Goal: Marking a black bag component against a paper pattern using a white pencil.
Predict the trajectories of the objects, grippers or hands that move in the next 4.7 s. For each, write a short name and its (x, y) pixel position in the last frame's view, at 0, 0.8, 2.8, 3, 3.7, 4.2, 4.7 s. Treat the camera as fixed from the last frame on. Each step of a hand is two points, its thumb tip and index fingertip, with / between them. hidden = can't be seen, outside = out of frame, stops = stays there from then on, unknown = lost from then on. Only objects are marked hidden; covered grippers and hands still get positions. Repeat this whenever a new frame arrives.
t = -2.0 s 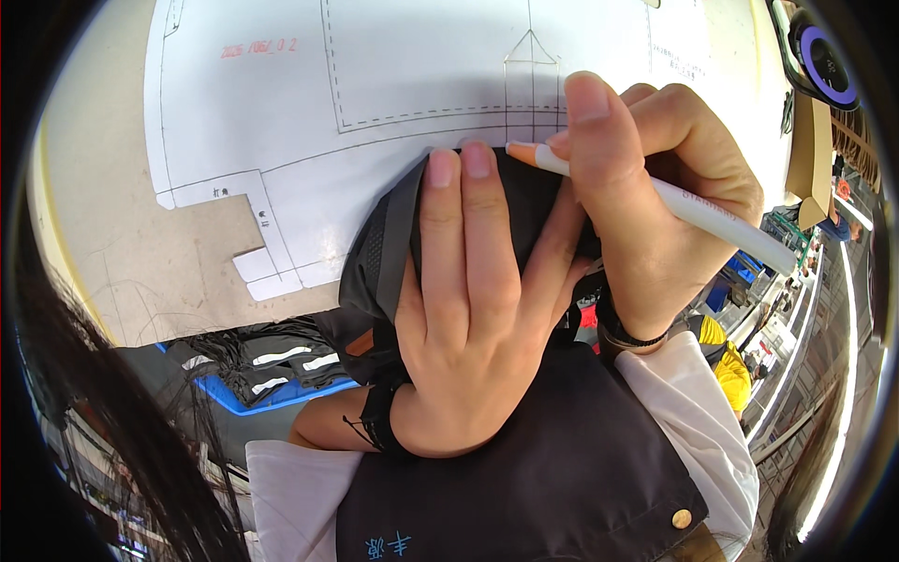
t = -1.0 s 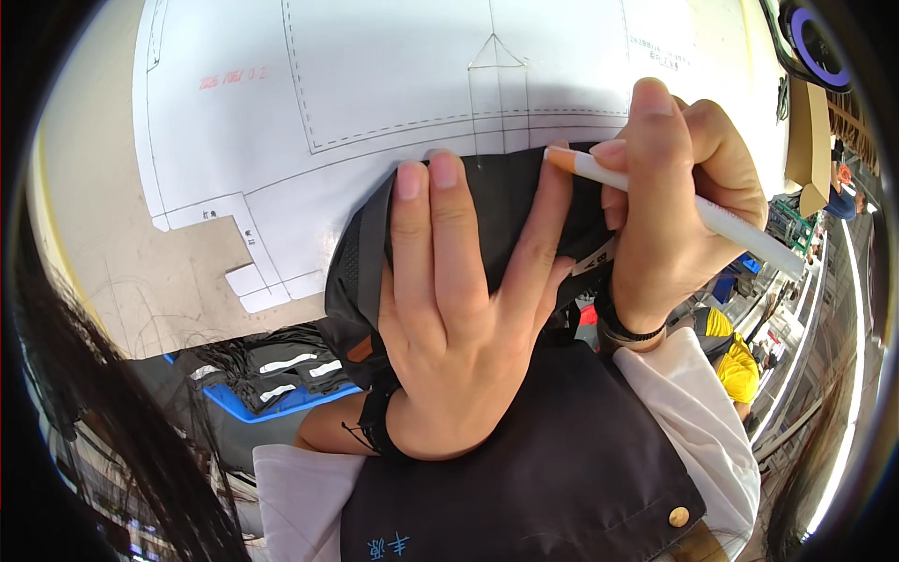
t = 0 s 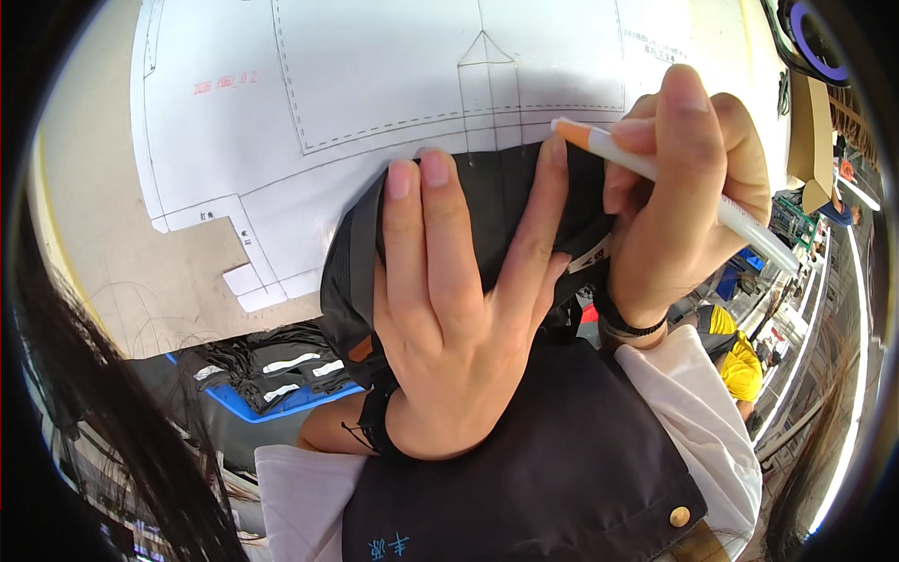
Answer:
white marking pencil: (680, 185) (717, 185) (771, 397) (726, 409) (717, 369) (644, 292) (633, 241)
black fabric bag component: (458, 250) (530, 294) (598, 325) (618, 420) (586, 373) (518, 366) (488, 302)
left hand: (559, 239)/(538, 169) (464, 232)/(443, 218) (466, 355)/(457, 330) (474, 413)/(437, 408) (459, 395)/(529, 417) (428, 327)/(428, 310) (377, 217)/(347, 236)
right hand: (668, 69)/(633, 156) (725, 91)/(668, 78) (740, 378)/(792, 347) (633, 406)/(710, 411) (667, 318)/(701, 363) (606, 250)/(598, 252) (525, 204)/(584, 210)

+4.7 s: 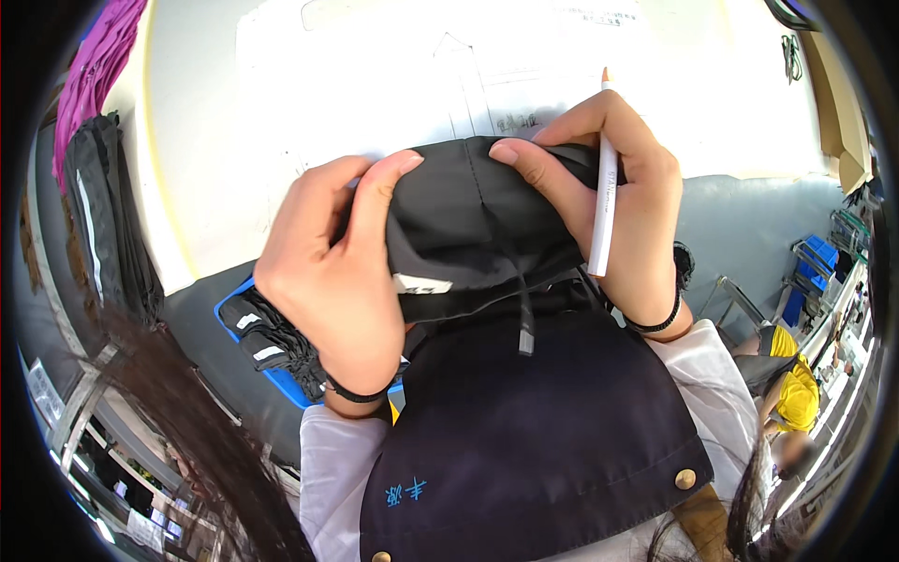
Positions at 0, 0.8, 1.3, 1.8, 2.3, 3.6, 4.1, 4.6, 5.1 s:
white marking pencil: (607, 173) (593, 155) (587, 155) (622, 144) (632, 139) (595, 96) (580, 94) (592, 100) (572, 98)
black fabric bag component: (480, 225) (465, 201) (471, 204) (475, 193) (476, 195) (482, 199) (480, 206) (467, 198) (464, 199)
left hand: (396, 158)/(375, 171) (389, 149)/(351, 121) (500, 191)/(465, 134) (540, 197)/(491, 127) (546, 201)/(515, 132) (571, 187)/(531, 138) (563, 185)/(534, 154) (533, 165)/(537, 123) (527, 164)/(533, 120)
right hand: (506, 148)/(555, 149) (501, 133)/(573, 140) (522, 134)/(555, 126) (547, 119)/(569, 111) (550, 119)/(571, 108) (494, 45)/(527, 102) (492, 28)/(531, 84) (517, 57)/(541, 98) (494, 60)/(524, 94)

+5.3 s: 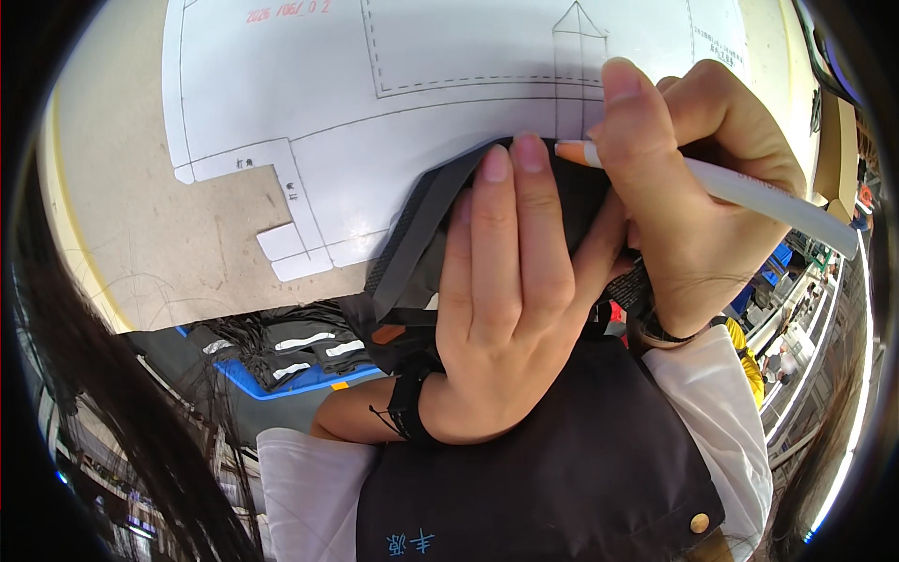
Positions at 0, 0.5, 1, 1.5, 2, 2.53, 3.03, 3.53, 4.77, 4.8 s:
white marking pencil: (711, 180) (739, 194) (725, 182) (726, 185) (757, 178) (762, 165) (794, 243) (789, 229) hidden hidden
black fabric bag component: (506, 242) (511, 233) (509, 233) (506, 237) (516, 237) (592, 262) (753, 555) hidden hidden hidden
left hand: (600, 213)/(611, 158) (633, 249)/(608, 151) (636, 249)/(605, 153) (625, 237)/(598, 172) (642, 248)/(614, 155) (531, 222)/(514, 153) (693, 490)/outside unknown
right hand: (609, 78)/(644, 140) (788, 93)/(706, 147) (686, 73)/(679, 153) (679, 78)/(678, 147) (769, 71)/(714, 115) (759, 64)/(721, 57) (830, 187)/(805, 122) (714, 292)/(813, 68) unknown

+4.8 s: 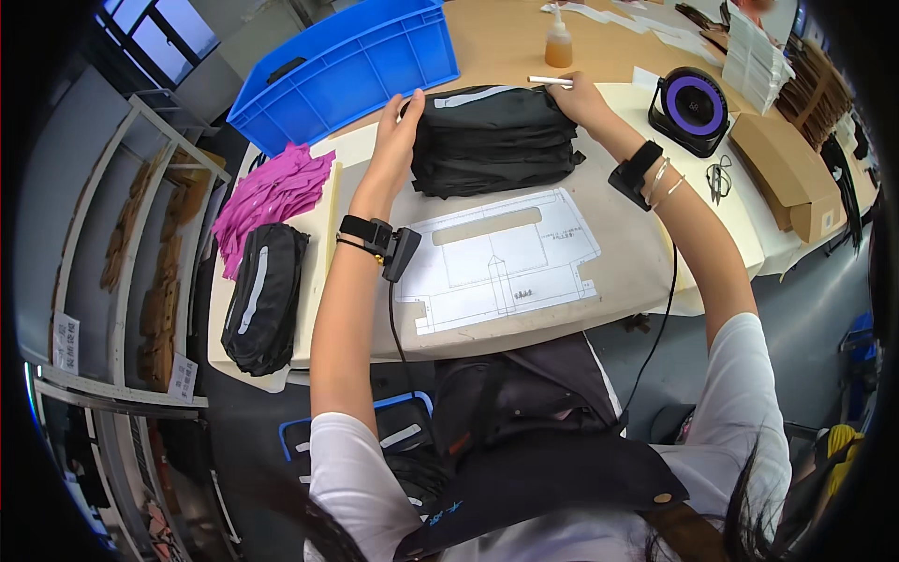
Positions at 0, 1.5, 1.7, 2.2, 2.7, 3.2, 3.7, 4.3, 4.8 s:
white marking pencil: (552, 80) (652, 200) (668, 242) (578, 326) (572, 314) (592, 300) (587, 340) (567, 333) (556, 315)
black fabric bag component: (489, 112) (477, 129) (477, 129) (477, 129) hidden hidden hidden hidden hidden
black fabric bag component: (264, 298) (265, 297) (264, 291) (489, 306) (517, 331) (523, 330) (506, 367) (510, 370) (503, 352)
left hand: (418, 96)/(404, 100) (238, 311)/(228, 311) (228, 302)/(223, 308) (442, 355)/(431, 348) (537, 399)/(533, 388) (474, 343)/(470, 325) (440, 351)/(433, 339) (459, 331)/(462, 339) (466, 319)/(456, 317)
right hand: (546, 85)/(554, 83) (634, 189)/(617, 169) (648, 225)/(632, 207) (554, 312)/(541, 272) (536, 332)/(549, 277) (572, 302)/(571, 258) (564, 319)/(549, 300) (526, 323)/(536, 308) (518, 317)/(534, 309)

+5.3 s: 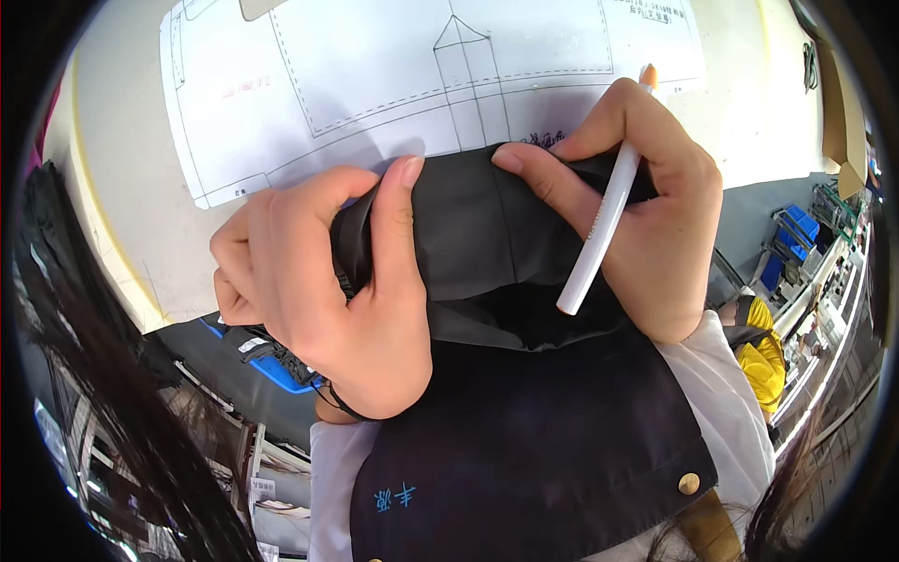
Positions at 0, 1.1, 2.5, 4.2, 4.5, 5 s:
white marking pencil: (611, 197) (644, 184) (787, 179) (606, 162) (606, 162) (660, 178)
black fabric bag component: (485, 242) (491, 234) (488, 228) (466, 234) (465, 235) (473, 232)
left hand: (385, 178)/(356, 185) (518, 226)/(478, 146) (555, 238)/(547, 151) (577, 231)/(526, 182) (577, 229)/(523, 185) (572, 237)/(546, 157)
right hand: (519, 163)/(583, 162) (575, 132)/(616, 143) (834, 166)/(746, 68) (509, 71)/(538, 128) (505, 84)/(538, 138) (577, 58)/(606, 149)

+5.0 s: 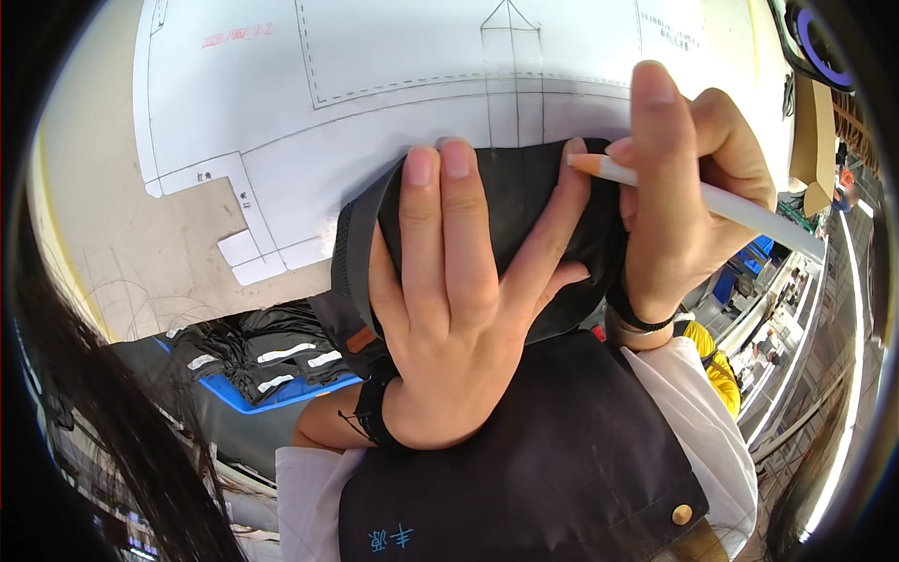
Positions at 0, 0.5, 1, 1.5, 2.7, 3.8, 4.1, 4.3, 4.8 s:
white marking pencil: (702, 197) (695, 180) (688, 180) (712, 182) (712, 349) (727, 469) (730, 448) (733, 446) (651, 315)
black fabric bag component: (480, 246) (480, 248) (478, 248) (473, 250) outside (626, 525) (618, 511) (607, 511) (527, 360)
left hand: (583, 254)/(568, 170) (590, 256)/(553, 182) (589, 253)/(568, 170) (582, 262)/(554, 162) outside (614, 432)/(599, 560) (518, 507)/outside (481, 520)/outside (432, 321)/(430, 312)
right hand: (639, 74)/(647, 165) (611, 80)/(627, 152) (598, 84)/(618, 154) (712, 41)/(629, 87) (643, 353)/(736, 249) (627, 492)/(713, 498) (634, 469)/(732, 461) (699, 430)/(728, 444) (590, 286)/(601, 267)

